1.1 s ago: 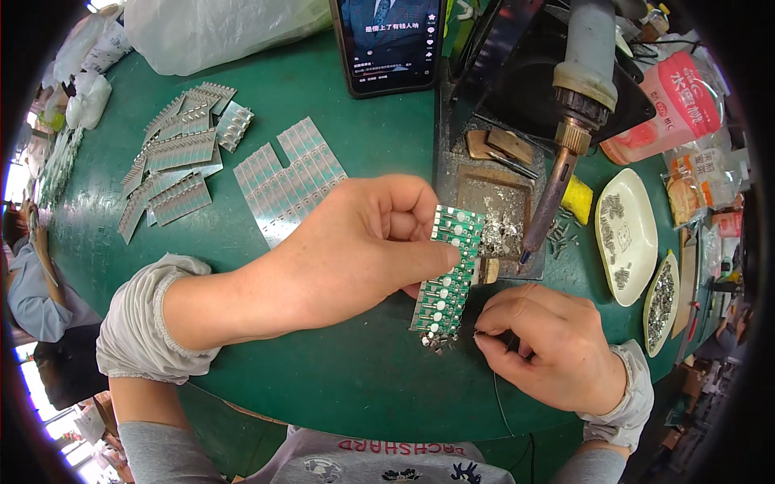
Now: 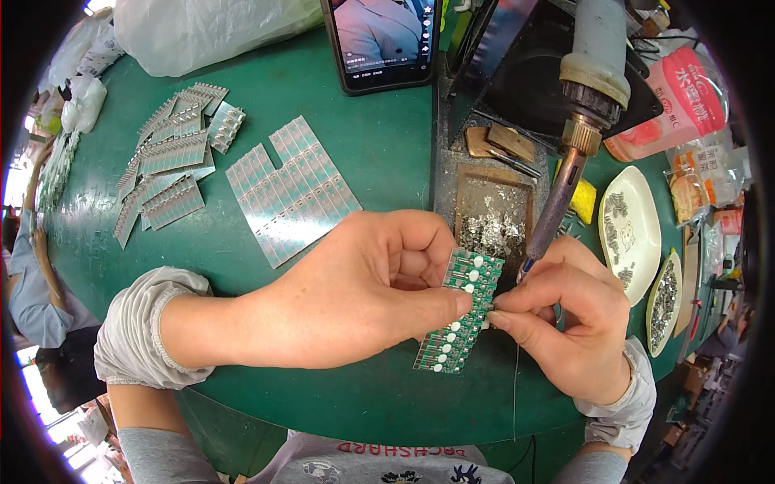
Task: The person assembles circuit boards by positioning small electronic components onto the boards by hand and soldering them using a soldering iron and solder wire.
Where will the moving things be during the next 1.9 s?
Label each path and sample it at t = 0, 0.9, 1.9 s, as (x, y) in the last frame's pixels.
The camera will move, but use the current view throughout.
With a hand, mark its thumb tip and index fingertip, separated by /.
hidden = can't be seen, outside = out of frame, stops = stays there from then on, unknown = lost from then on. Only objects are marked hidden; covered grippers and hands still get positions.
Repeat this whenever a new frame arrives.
left hand: (462, 313)/(450, 295) (459, 315)/(453, 297) (460, 320)/(465, 262)
right hand: (499, 313)/(511, 304) (495, 329)/(506, 316) (505, 320)/(513, 292)

